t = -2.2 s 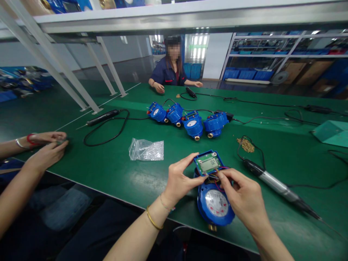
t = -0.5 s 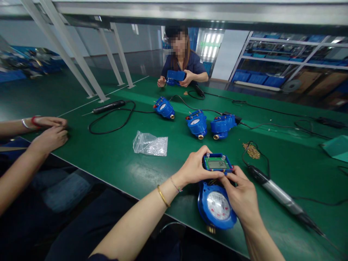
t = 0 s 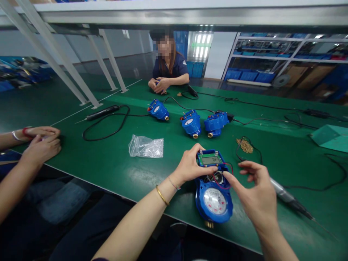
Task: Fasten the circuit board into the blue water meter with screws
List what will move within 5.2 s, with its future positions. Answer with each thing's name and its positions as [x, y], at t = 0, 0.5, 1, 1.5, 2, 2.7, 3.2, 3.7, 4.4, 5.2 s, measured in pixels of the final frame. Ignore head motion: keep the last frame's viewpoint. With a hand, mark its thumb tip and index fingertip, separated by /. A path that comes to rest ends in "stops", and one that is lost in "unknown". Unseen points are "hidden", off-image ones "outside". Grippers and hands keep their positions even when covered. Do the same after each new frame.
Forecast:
green circuit board with LCD: [210, 159] [212, 165] [214, 171] [215, 171] [212, 170] [210, 166] [212, 175] [216, 183] [221, 178] [218, 176]
blue water meter with open housing: [214, 194] [217, 198] [218, 198] [217, 198] [217, 198] [217, 198] [220, 201] [221, 204] [220, 205] [217, 202]
left hand: [220, 171]/[206, 157] [220, 179]/[211, 158] [222, 184]/[215, 161] [222, 185]/[217, 161] [220, 182]/[213, 160] [218, 179]/[209, 158] [222, 190]/[215, 166] [223, 194]/[216, 169] [232, 196]/[220, 168] [227, 189]/[215, 167]
right hand: [223, 172]/[237, 166] [212, 171]/[217, 175] [233, 179]/[235, 184] [233, 174]/[234, 181] [228, 173]/[225, 177] [212, 181]/[214, 174] [224, 175]/[216, 180] [215, 175]/[216, 186] [223, 187]/[223, 186] [228, 187]/[227, 177]

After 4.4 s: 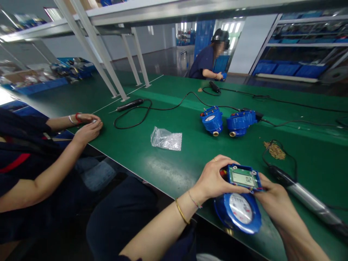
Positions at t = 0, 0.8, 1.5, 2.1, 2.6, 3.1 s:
green circuit board with LCD: [243, 178] [239, 175] [235, 174] stops
blue water meter with open housing: [238, 204] [235, 200] stops
left hand: [254, 197]/[243, 168] [249, 190]/[237, 165] [244, 188]/[235, 165] [241, 187]/[232, 164] [242, 191]/[236, 166] [237, 188]/[228, 165]
right hand: [244, 187]/[243, 186] [250, 188]/[249, 178] [254, 179]/[253, 187] [254, 185]/[246, 181] [253, 181]/[242, 179] [248, 181]/[243, 172]

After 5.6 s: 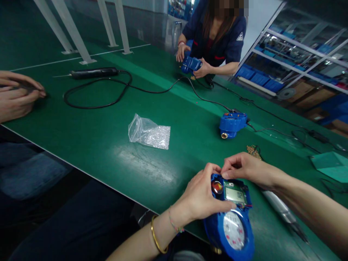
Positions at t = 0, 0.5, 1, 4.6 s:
right hand: [220, 182]/[224, 178] [222, 180]/[231, 180] [246, 161]/[241, 162] unknown

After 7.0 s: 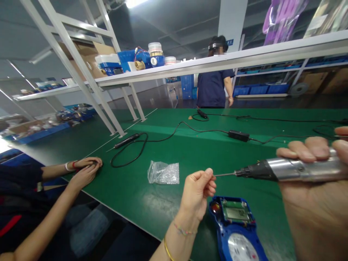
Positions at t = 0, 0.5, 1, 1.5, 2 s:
blue water meter with open housing: [237, 233] [237, 233] [241, 234] [242, 236] [246, 238]
silver and black electric screwdriver: [304, 169] [339, 186] [328, 190] [317, 194] [298, 191]
left hand: [219, 168]/[213, 180] [230, 173]/[228, 185] [238, 232]/[216, 205] [239, 230]/[223, 210] [240, 229]/[227, 220]
right hand: [318, 150]/[339, 134] outside unknown

